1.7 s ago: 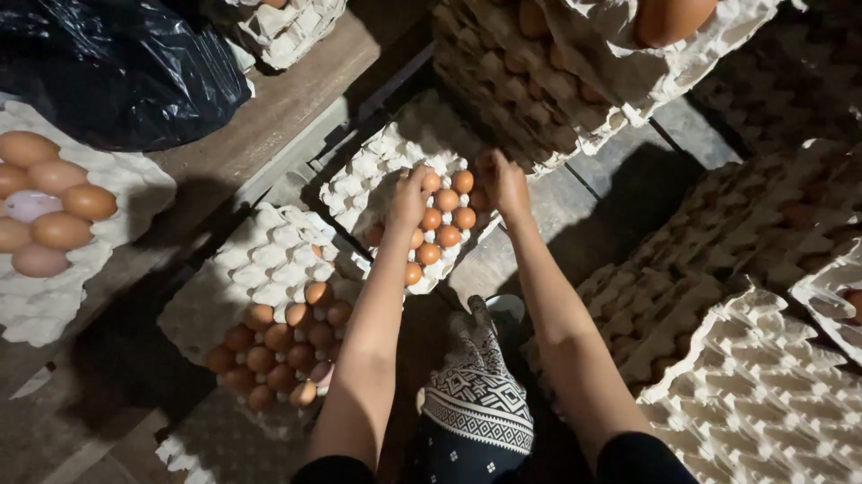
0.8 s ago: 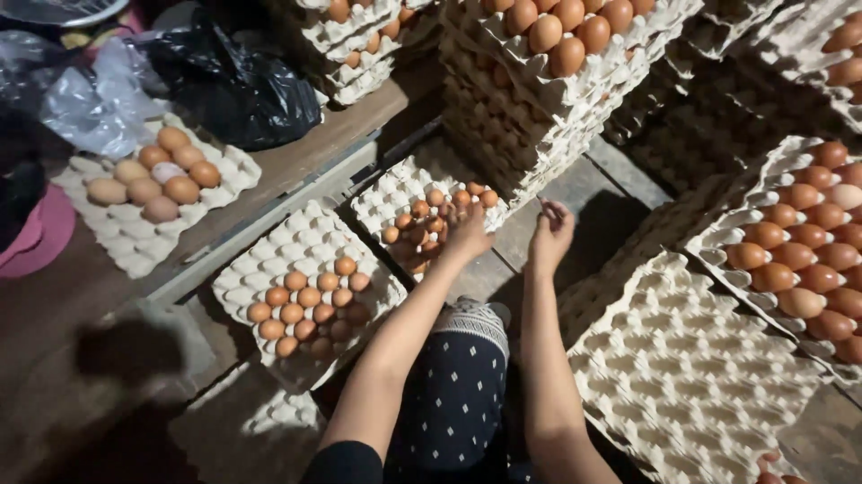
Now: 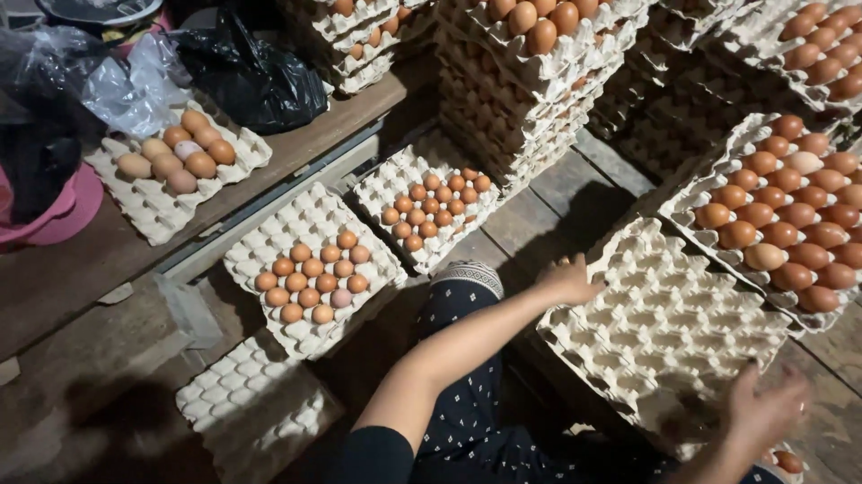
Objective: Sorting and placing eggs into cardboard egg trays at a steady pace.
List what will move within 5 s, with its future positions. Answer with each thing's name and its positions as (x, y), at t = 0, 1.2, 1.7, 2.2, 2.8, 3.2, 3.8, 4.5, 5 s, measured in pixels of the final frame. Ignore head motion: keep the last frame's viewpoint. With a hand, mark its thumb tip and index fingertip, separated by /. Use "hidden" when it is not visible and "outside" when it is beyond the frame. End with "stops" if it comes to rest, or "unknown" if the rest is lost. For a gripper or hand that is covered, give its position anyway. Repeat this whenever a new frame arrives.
empty cardboard egg tray: (667, 336) (655, 345) (467, 274) (210, 328) (150, 355) (208, 446) (223, 436) (236, 371) (231, 378)
left hand: (601, 283)/(575, 258) (579, 309)/(561, 277) (394, 281)/(373, 242) (182, 386)/(160, 384) (199, 401)/(188, 411) (244, 470)/outside (246, 458)/(229, 470) (233, 396)/(216, 387) (233, 399)/(210, 394)

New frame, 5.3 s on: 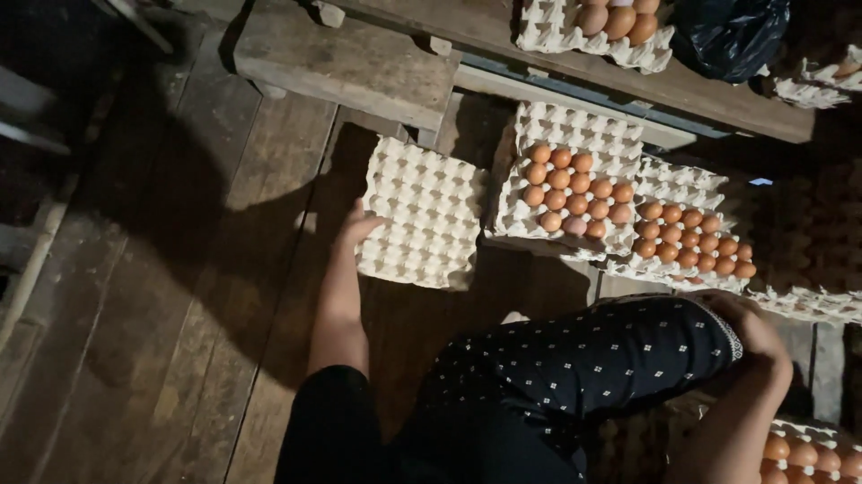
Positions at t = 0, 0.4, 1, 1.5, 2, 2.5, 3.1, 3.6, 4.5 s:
left hand: (385, 221)/(368, 200) (377, 220)/(354, 198) (419, 268)/(403, 240) (446, 254)/(427, 250) (766, 315)/(749, 310) outside outside outside outside
right hand: (716, 301)/(697, 297) (728, 310)/(708, 304) (735, 332)/(710, 322) (753, 369)/(738, 350) (739, 427)/(783, 401) outside outside (795, 437)/(846, 452) outside

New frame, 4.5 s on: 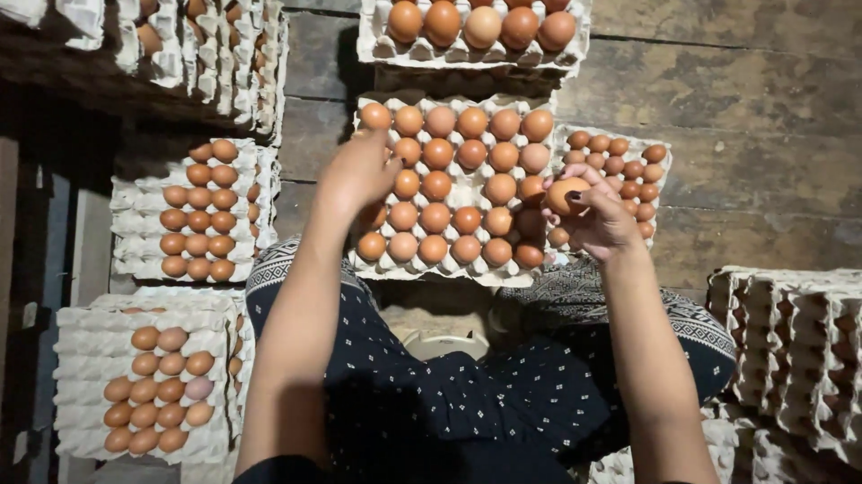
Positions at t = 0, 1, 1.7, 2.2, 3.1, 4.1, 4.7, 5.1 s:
brown egg: (567, 196) (533, 253) (531, 287) (530, 268) hidden hidden hidden hidden
brown egg: (434, 216) (455, 195) (519, 233) (508, 223) hidden hidden hidden hidden
brown egg: (532, 190) (532, 190) (532, 190) (532, 190) (536, 189) (641, 174) (631, 157) (633, 154)
left hand: (398, 165)/(392, 155) (440, 203)/(447, 181) (543, 236)/(540, 230) (514, 234)/(518, 206) (452, 229)/(450, 206) (484, 228)/(486, 195) (476, 242)/(474, 212) (486, 229)/(481, 200)
right hand: (574, 195)/(567, 176) (525, 214)/(516, 226) (539, 243)/(512, 249) (527, 232)/(515, 215) (533, 203)/(541, 175) (630, 178)/(644, 174) (632, 157)/(635, 160) (668, 149)/(660, 150)

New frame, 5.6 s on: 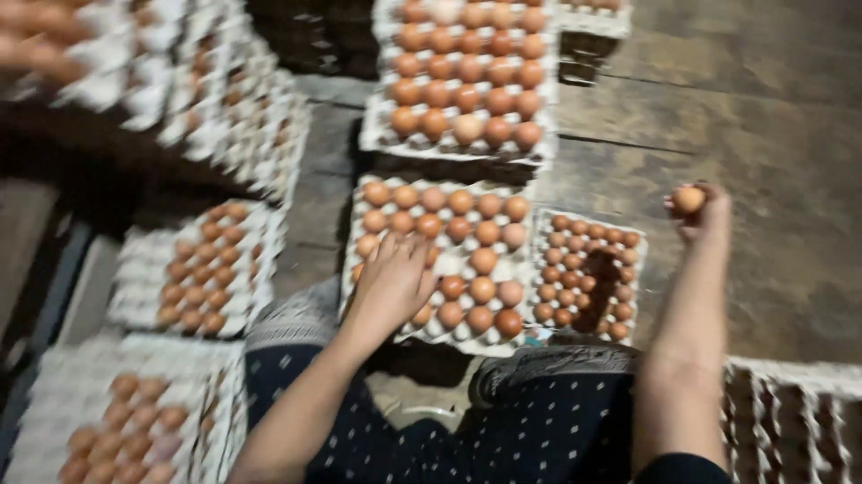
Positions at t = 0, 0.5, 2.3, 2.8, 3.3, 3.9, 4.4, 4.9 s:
empty cardboard egg tray: hidden (194, 482) (201, 462) (96, 483) (89, 306) (392, 224) (470, 280) (721, 275)
brown egg: (688, 199) hidden hidden hidden hidden hidden hidden (731, 458)
left hand: (428, 275)/(425, 245) (278, 365)/(274, 358) (254, 443)/(270, 433) (188, 451)/(206, 455) (231, 361)/(231, 354) (437, 298)/(431, 310) (490, 339)/(494, 322) (489, 332)/(485, 281)
right hand: (700, 182)/(688, 181) (564, 244)/(579, 260) unknown

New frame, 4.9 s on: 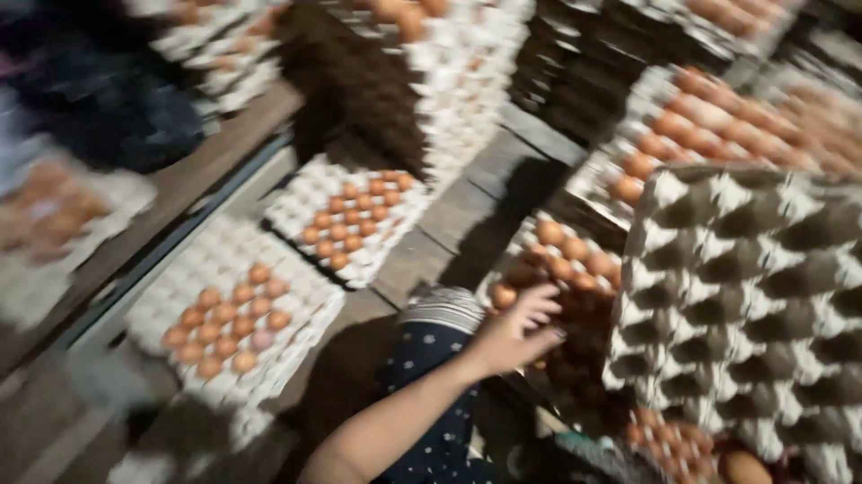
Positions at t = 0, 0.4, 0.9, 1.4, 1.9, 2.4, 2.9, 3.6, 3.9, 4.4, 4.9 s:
empty cardboard egg tray: (748, 309) outside (694, 361) (666, 360) (698, 361) stops
brown egg: (745, 469) outside (649, 416) (639, 440) (689, 369) (671, 352) (695, 356) stops
dark brown egg: hidden (594, 240) (594, 240) (594, 240) (594, 240) (594, 240) (594, 240) (594, 240) (594, 240) (602, 234) (629, 237)
left hand: (558, 336)/(552, 291) (527, 278)/(534, 243) (537, 256)/(537, 225) (540, 259)/(539, 228) (547, 258)/(544, 226) (550, 262)/(545, 226) (547, 261)/(539, 225) (503, 248)/(501, 209) (498, 244)/(490, 205) (490, 241)/(478, 208) (513, 257)/(507, 232)
right hand: outside/(849, 451) outside (673, 406)/(658, 404) (663, 450)/(658, 447) (683, 357)/(699, 362) (663, 352)/(684, 347) (649, 357)/(661, 343) (772, 314)/(817, 313) (620, 237)/(636, 228) (591, 236)/(615, 229) (648, 241)/(644, 215)

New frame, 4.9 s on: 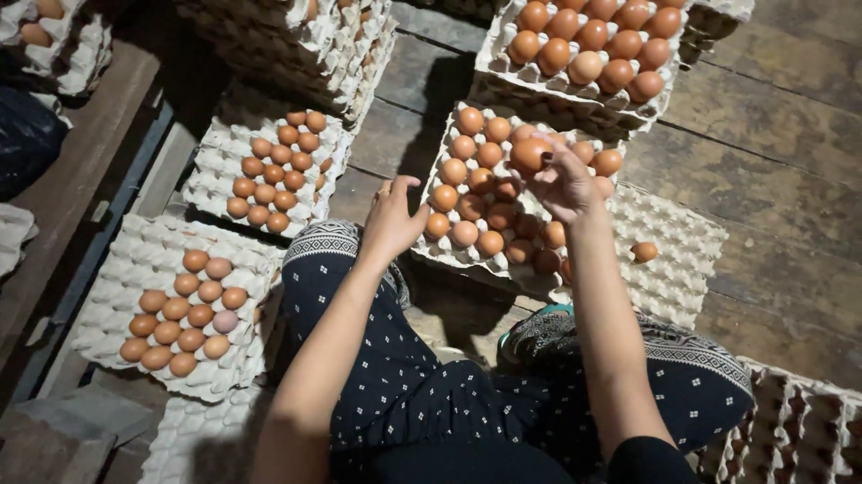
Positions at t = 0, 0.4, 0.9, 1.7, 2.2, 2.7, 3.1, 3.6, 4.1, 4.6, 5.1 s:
dark brown egg: (531, 155) (564, 186) (672, 241) (635, 265) (621, 250) stops
brown egg: (550, 216) (550, 216) (550, 216) (550, 216) (550, 216) (550, 216) (550, 216) (550, 216) (550, 216) (568, 211) (564, 230)
left hand: (428, 208)/(416, 185) (446, 209)/(433, 191) (446, 202)/(429, 190) (455, 208)/(432, 194) (445, 217)/(428, 195) (449, 216)/(434, 196) (457, 216)/(436, 199) (452, 221)/(440, 200) (478, 222)/(472, 200) (517, 235)/(496, 214) (520, 236)/(518, 205)
right hand: (546, 153)/(539, 128) (571, 163)/(571, 164) (701, 229)/(685, 224) (625, 269)/(652, 262) (619, 259)/(633, 244) (646, 267)/(671, 254) (634, 262)/(653, 250) (624, 193)/(633, 181) (551, 224)/(572, 210) (561, 220)/(575, 198) (556, 233)/(560, 213)

